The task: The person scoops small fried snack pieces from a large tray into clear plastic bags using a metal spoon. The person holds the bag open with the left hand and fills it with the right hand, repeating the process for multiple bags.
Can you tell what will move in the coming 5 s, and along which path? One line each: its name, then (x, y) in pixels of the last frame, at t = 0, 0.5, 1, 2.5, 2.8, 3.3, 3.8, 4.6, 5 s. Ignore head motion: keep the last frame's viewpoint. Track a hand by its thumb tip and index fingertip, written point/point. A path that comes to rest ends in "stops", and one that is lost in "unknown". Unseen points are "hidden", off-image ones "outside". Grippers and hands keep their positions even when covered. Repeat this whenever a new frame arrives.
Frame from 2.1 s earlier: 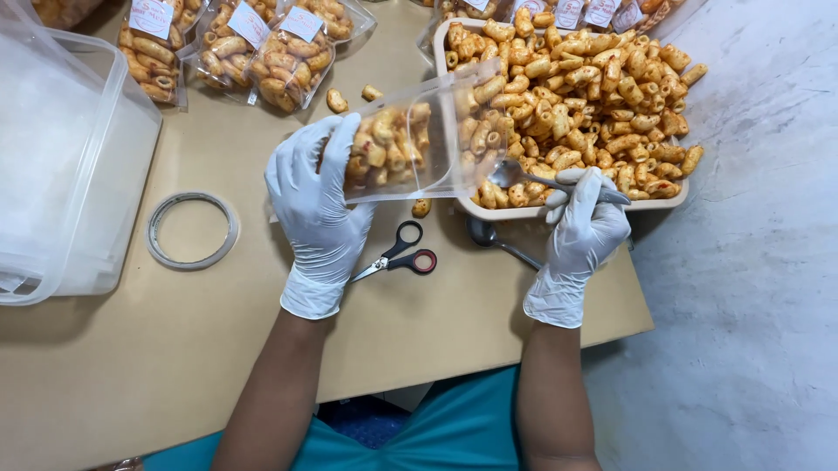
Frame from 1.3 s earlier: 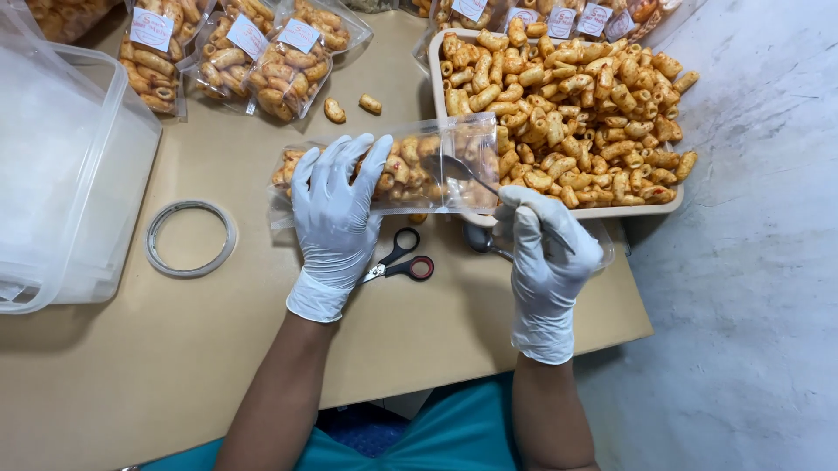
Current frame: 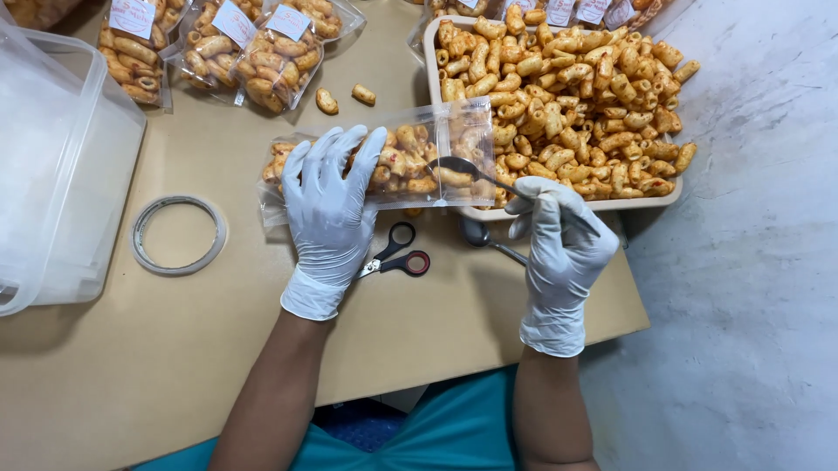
clear plastic bag of fried snacks: (380, 160) (380, 160) (380, 160) (388, 170) (401, 174) (413, 179) (419, 179) (432, 183) (437, 193)
metal spoon: (511, 190) (573, 176) (574, 178) (506, 190) (565, 185) (511, 184) (549, 207) (531, 213) (486, 221)
left hand: (378, 177)/(382, 134) (378, 178)/(385, 132) (379, 182)/(385, 135) (390, 187)/(395, 134) (412, 191)/(392, 137) (420, 201)/(366, 133) (407, 218)/(375, 142) (415, 227)/(389, 149) (437, 235)/(402, 151)
right hand: (539, 186)/(525, 186) (604, 162)/(576, 171) (613, 164)/(579, 170) (554, 188)/(523, 188) (626, 205)/(584, 184) (542, 169)/(539, 152) (614, 191)/(591, 193) (572, 219)/(565, 195) (493, 206)/(488, 205)

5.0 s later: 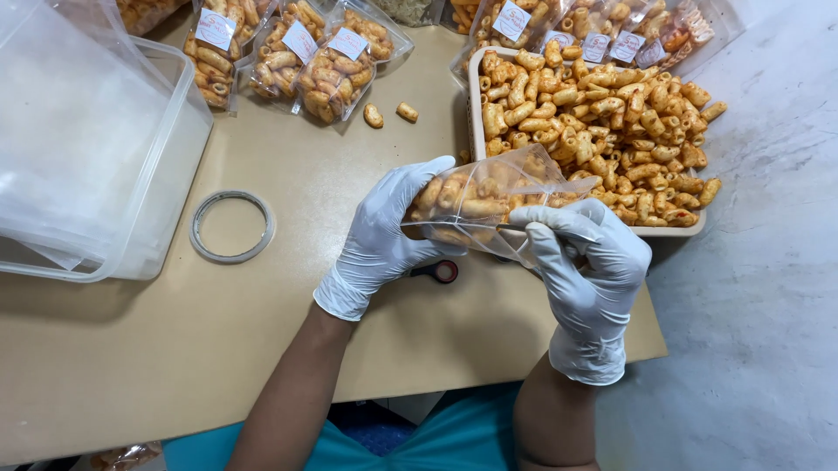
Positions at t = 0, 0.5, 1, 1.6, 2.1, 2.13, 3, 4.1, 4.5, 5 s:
clear plastic bag of fried snacks: (479, 204) (481, 203) (484, 208) (487, 222) (481, 221) (481, 220) (481, 222) (470, 206) (467, 201) (449, 165)
metal spoon: (526, 232) (604, 235) (544, 231) (540, 243) (529, 245) (529, 245) (526, 244) (554, 228) (533, 214) (667, 191)
left hand: (475, 243)/(451, 164) (467, 241)/(446, 164) (465, 242)/(448, 168) (470, 253)/(459, 175) (464, 246)/(454, 177) (464, 247)/(455, 177) (466, 241)/(453, 174) (439, 211)/(439, 161) (446, 216)/(437, 158) (442, 203)/(406, 136)
right hand: (534, 218)/(530, 217) (660, 244)/(643, 237) (585, 248)/(563, 228) (546, 227)/(534, 221) (556, 219)/(525, 222) (555, 219)/(523, 222) (544, 243)/(537, 239) (598, 226)/(580, 214) (577, 227)/(559, 204) (740, 205)/(698, 197)

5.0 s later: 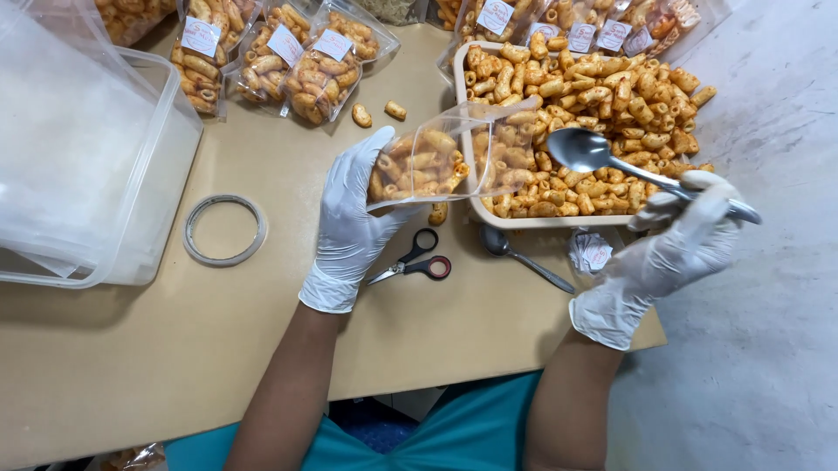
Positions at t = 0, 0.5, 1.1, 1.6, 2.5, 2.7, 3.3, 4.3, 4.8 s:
clear plastic bag of fried snacks: (432, 161) (423, 170) (409, 171) stops
metal spoon: (651, 178) (560, 180) (587, 185) (592, 183) (568, 180) (571, 175) (598, 184) (566, 186) (579, 176)
left hand: (427, 199)/(388, 134) (426, 182)/(396, 134) (412, 188)/(401, 137) (415, 197)/(407, 141) stops
right hand: (724, 189)/(683, 183) (606, 169)/(581, 175) (635, 176)/(610, 181) (644, 178)/(621, 181) (610, 170)/(585, 176) (614, 169)/(589, 172) (650, 179)/(623, 180) (626, 186)/(597, 178) (615, 169)/(589, 175)

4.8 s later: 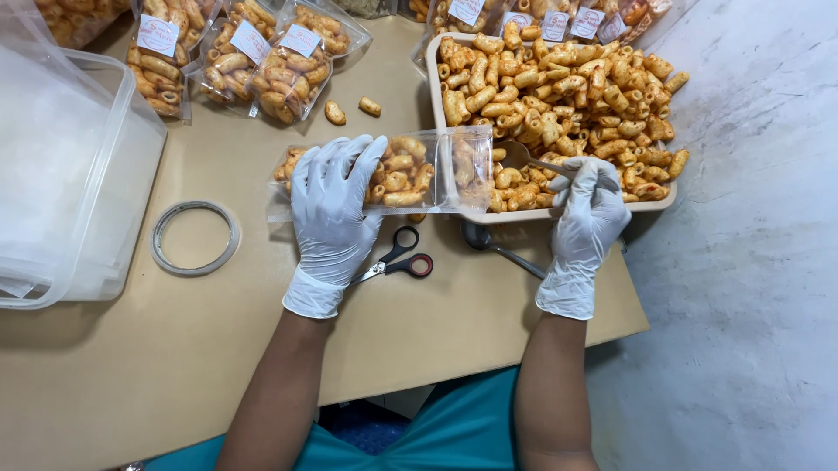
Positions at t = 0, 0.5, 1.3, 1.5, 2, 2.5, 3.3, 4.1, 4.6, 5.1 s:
metal spoon: (555, 167) (556, 167) (554, 169) (571, 171) (507, 179) (562, 165) (560, 159) (590, 173) (559, 167) (557, 169)
right hand: (591, 159)/(566, 166) (601, 161)/(575, 164) (595, 161)/(570, 165) (612, 166)/(592, 170) (548, 178)/(526, 173) (591, 162)/(568, 167) (583, 157)/(566, 160) (641, 167)/(612, 171) (599, 160)/(570, 170) (599, 162)/(572, 165)

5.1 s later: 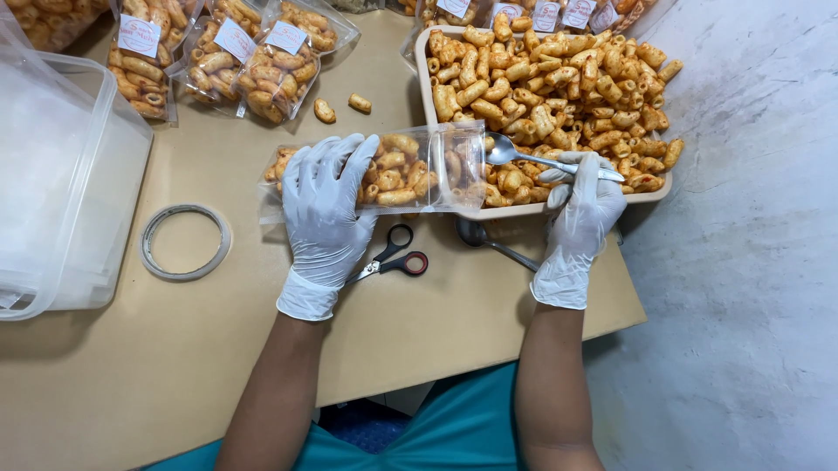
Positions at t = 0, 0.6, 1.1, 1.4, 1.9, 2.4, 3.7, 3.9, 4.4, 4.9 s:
metal spoon: (550, 162) (516, 178) (568, 180) (563, 164) (579, 175) (576, 169) (561, 168) (575, 170) (488, 175) (590, 168)
right hand: (593, 154)/(565, 157) (551, 170)/(532, 171) (610, 158)/(578, 171) (603, 159)/(577, 159) (615, 161)/(584, 170) (615, 157)/(582, 161) (602, 156)/(572, 161) (626, 161)/(595, 165) (525, 172)/(503, 171) (652, 167)/(612, 166)

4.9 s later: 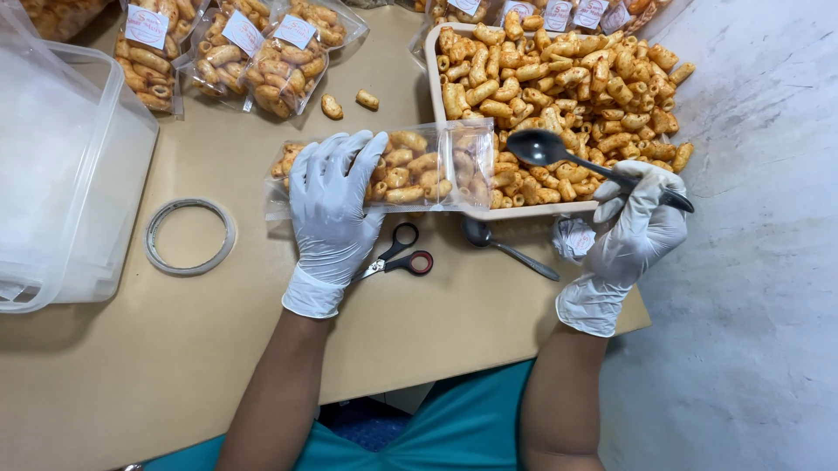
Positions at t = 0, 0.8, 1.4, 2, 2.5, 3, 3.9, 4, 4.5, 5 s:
metal spoon: (600, 170) (596, 171) (585, 184) (587, 180) (545, 177) (573, 164) (544, 172) (555, 168) (531, 178) (568, 163)
right hand: (664, 171)/(623, 169) (633, 163)/(607, 170) (617, 162)/(587, 178) (617, 164)/(589, 176) (580, 159)/(551, 170) (615, 159)/(587, 159) (600, 168)/(569, 168) (603, 166)/(573, 167) (570, 169)/(539, 170) (607, 167)/(577, 165)

